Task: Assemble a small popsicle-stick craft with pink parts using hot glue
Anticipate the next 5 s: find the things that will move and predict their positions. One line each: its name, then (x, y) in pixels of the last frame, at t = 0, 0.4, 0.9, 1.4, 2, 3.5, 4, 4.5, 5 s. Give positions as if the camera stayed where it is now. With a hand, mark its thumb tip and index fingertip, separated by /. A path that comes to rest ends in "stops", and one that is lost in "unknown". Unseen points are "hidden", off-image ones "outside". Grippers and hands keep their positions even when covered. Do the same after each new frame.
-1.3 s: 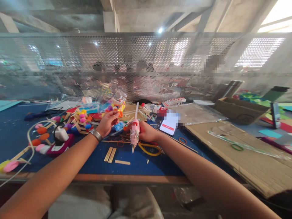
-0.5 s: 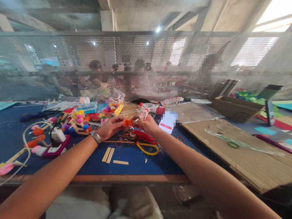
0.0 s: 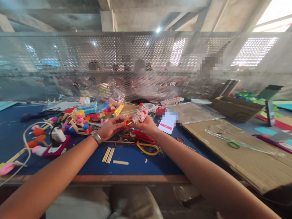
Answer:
left hand: (125, 123)/(127, 120) (126, 123)/(126, 119) (128, 125)/(126, 120) (128, 125)/(127, 121) stops

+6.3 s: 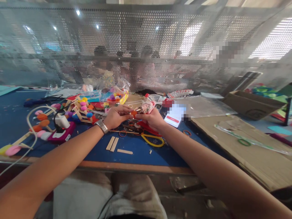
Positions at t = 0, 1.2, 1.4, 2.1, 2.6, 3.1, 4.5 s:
pink patterned hot glue gun: (147, 108) (145, 109) (145, 110) (143, 113) (143, 113) (144, 113) (147, 109)
right hand: (135, 116)/(137, 112) (135, 121)/(134, 111) (134, 121)/(135, 114) (133, 122)/(132, 113) (132, 122)/(132, 114) (133, 121)/(133, 112) (135, 117)/(136, 113)

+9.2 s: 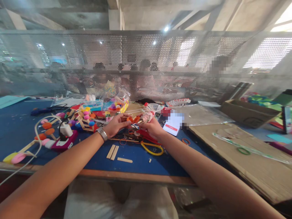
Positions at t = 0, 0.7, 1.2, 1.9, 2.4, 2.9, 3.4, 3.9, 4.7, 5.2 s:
pink patterned hot glue gun: (147, 117) (147, 117) (144, 121) (142, 126) (144, 124) (143, 124) (149, 117) (143, 124) stops
left hand: (132, 122)/(131, 117) (131, 128)/(129, 123) (133, 124)/(132, 127) (134, 124)/(134, 128) (135, 125)/(133, 129) (134, 127)/(133, 126) (133, 124)/(132, 127) (135, 125)/(134, 129) (135, 125)/(133, 129) (135, 127)/(133, 127)
right hand: (136, 124)/(138, 117) (136, 125)/(138, 119) (135, 128)/(135, 123) (135, 132)/(135, 123) (136, 129)/(135, 122) (135, 131)/(134, 122) (136, 122)/(141, 120) (135, 130)/(137, 126) stops

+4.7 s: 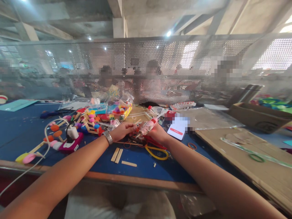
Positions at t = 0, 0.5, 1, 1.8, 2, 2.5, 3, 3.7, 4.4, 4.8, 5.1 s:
pink patterned hot glue gun: (148, 127) (148, 127) (147, 126) (147, 127) (146, 128) (146, 129) (145, 128) (147, 128) (146, 129) (144, 130) (154, 119)
right hand: (139, 133)/(141, 131) (139, 132)/(141, 130) (138, 133)/(140, 130) (138, 134)/(140, 132) (138, 134)/(141, 132) (138, 134)/(139, 132) (137, 134)/(139, 133) (138, 133)/(140, 131) (137, 134)/(138, 131) (136, 135)/(140, 133) (143, 124)/(144, 123)

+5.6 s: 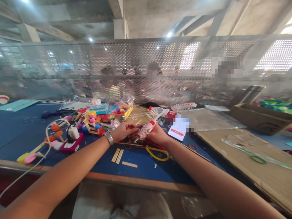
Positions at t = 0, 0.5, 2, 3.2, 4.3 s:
pink patterned hot glue gun: (146, 130) (153, 120) (145, 132) (148, 129) (153, 115)
small craft piece with orange pom-pom: (136, 131) (130, 127) (133, 126) (137, 129) (137, 127)
left hand: (140, 129)/(136, 132) (138, 130)/(134, 128) (137, 127)/(135, 125) (140, 134)/(140, 129) (139, 131)/(137, 125)
right hand: (138, 135)/(137, 130) (141, 125)/(145, 124) (137, 136)/(135, 131) (139, 131)/(142, 130) (145, 120)/(146, 121)

